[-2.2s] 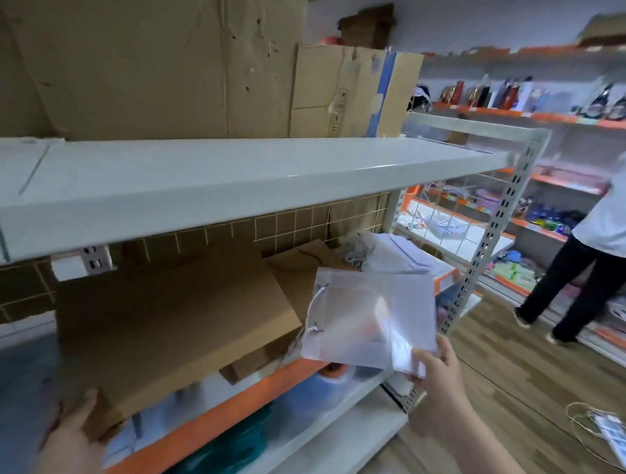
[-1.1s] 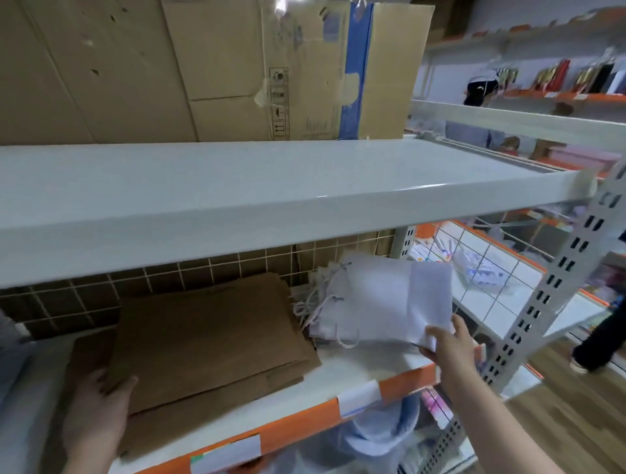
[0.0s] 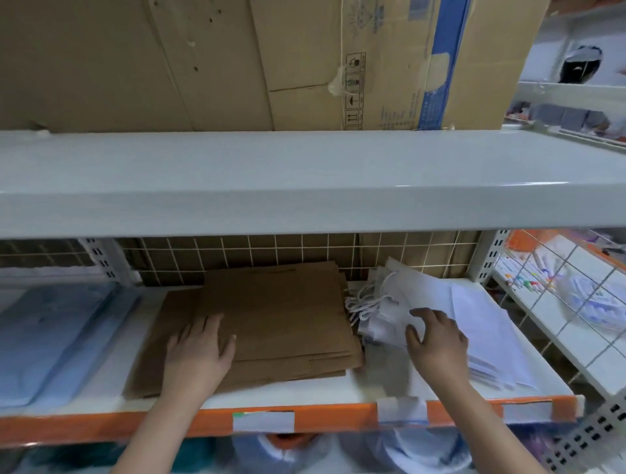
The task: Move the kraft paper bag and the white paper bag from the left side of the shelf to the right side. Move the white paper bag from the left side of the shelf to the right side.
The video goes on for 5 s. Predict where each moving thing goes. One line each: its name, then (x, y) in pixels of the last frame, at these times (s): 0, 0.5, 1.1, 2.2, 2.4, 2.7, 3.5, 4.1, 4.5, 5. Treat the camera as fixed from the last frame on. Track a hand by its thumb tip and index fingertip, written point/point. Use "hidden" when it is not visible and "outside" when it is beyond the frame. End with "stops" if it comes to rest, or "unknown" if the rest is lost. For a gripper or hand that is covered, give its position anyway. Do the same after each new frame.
left hand: (234, 330)/(220, 306) (100, 369)/(92, 351) outside outside outside outside outside outside outside outside
right hand: (409, 327)/(412, 313) (274, 346)/(284, 320) (3, 403)/(25, 368) outside outside outside outside outside outside outside

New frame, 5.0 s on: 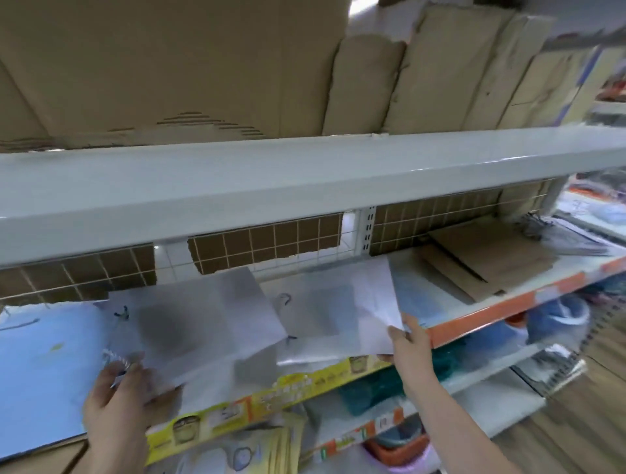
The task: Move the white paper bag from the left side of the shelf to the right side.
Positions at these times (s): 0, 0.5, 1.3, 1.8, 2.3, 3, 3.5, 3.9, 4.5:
translucent white paper bag: (196, 327) (379, 313) (469, 256) (489, 240) (539, 229) (587, 213) (575, 221) stops
translucent white paper bag: (335, 313) (490, 308) (582, 270) (572, 243) (567, 224) hidden hidden hidden hidden
left hand: (141, 360)/(147, 362) (336, 348)/(359, 342) (433, 270)/(438, 267) (455, 250)/(460, 247) (509, 245)/(512, 237) (558, 213)/(552, 209) (560, 232)/(538, 222) (562, 227)/(545, 219) (533, 259)/(512, 249)
right hand: (393, 328)/(390, 316) (553, 330)/(548, 320) outside (619, 260)/(620, 253) (599, 232)/(599, 233) (601, 236)/(590, 232) (590, 239)/(578, 235) (592, 232)/(583, 224) (577, 248)/(555, 242)

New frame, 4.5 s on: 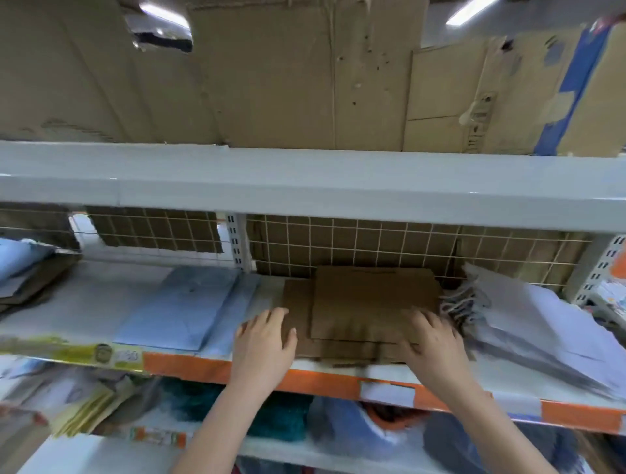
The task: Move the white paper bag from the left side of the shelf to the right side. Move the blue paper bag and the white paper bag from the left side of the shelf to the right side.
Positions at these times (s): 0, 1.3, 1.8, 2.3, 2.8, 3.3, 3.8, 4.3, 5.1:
blue paper bag with crown logo: (18, 256) (18, 256) (18, 256) (18, 256) (3, 282) outside outside outside (107, 303)
translucent white paper bag: hidden (7, 283) (7, 283) (7, 283) (7, 283) outside outside (26, 272) (153, 329)
left hand: (293, 323)/(287, 303) outside outside outside outside outside outside outside (9, 304)/(14, 296)
right hand: (400, 337)/(403, 322) (87, 322)/(98, 304) (53, 309)/(65, 293) (14, 306)/(34, 296) outside/(4, 289) outside/(23, 279) (1, 286)/(8, 281) (36, 299)/(44, 286) (167, 376)/(166, 363)

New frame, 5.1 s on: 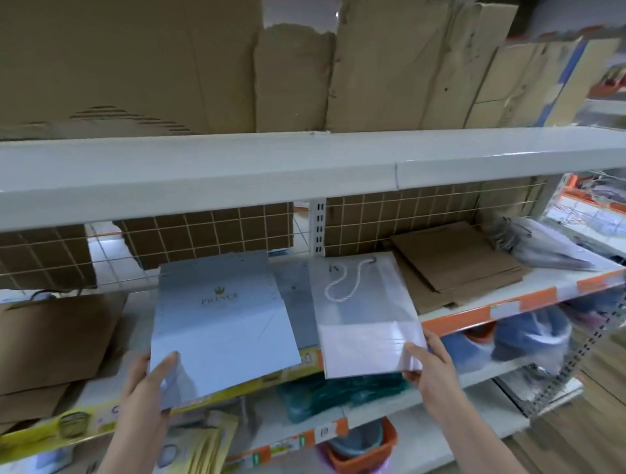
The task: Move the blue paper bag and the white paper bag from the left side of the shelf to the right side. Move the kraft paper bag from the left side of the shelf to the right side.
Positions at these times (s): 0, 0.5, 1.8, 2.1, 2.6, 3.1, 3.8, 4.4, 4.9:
blue paper bag with crown logo: (223, 324) (319, 304) (321, 293) stops
translucent white paper bag: (364, 315) (423, 304) (441, 262) (483, 249) (541, 236) (533, 240) (529, 236) stops
left hand: (176, 348)/(167, 339) (288, 311)/(278, 302) (329, 305)/(313, 302) (444, 261)/(423, 251) (514, 267)/(464, 255) (512, 268)/(463, 256) (465, 263)/(440, 254) (376, 323)/(348, 323) (263, 380)/(236, 378)
right hand: (404, 347)/(407, 334) (462, 332)/(463, 319) (485, 270)/(483, 260) (529, 252)/(522, 242) (583, 246)/(579, 237) (552, 241)/(546, 246) (527, 244)/(519, 238) (447, 289)/(435, 269) (350, 326)/(337, 302)

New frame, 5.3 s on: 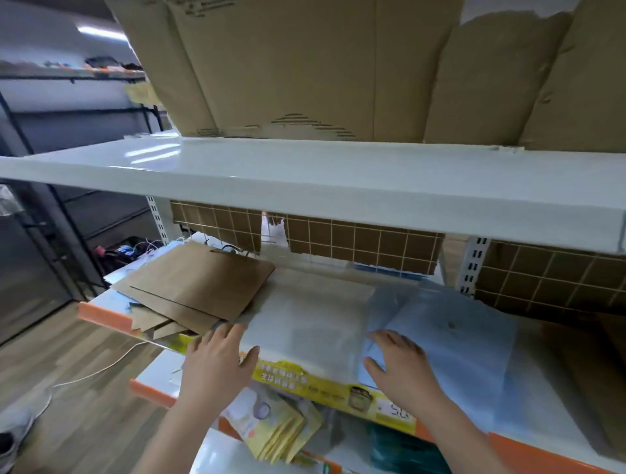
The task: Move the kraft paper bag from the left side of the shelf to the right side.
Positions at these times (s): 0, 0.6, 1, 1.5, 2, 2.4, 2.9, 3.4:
kraft paper bag: (201, 279) (201, 279) (201, 279) (205, 278) (161, 272) (160, 271) (203, 275) (244, 292)
kraft paper bag: (176, 311) (176, 311) (176, 311) (176, 311) (231, 319) (240, 305) (305, 305) (406, 355)
left hand: (255, 351)/(241, 343) (205, 308)/(192, 303) (165, 282)/(158, 281) (177, 285)/(150, 279) (114, 267)/(109, 266) (112, 267)/(113, 255) (153, 272)/(151, 259) (192, 307)/(191, 299)
right hand: (364, 352)/(364, 331) (309, 324)/(312, 307) (264, 317)/(273, 304) (230, 320)/(247, 310) (196, 306)/(230, 314) (229, 304)/(238, 295) (306, 339)/(320, 324) (452, 425)/(472, 407)

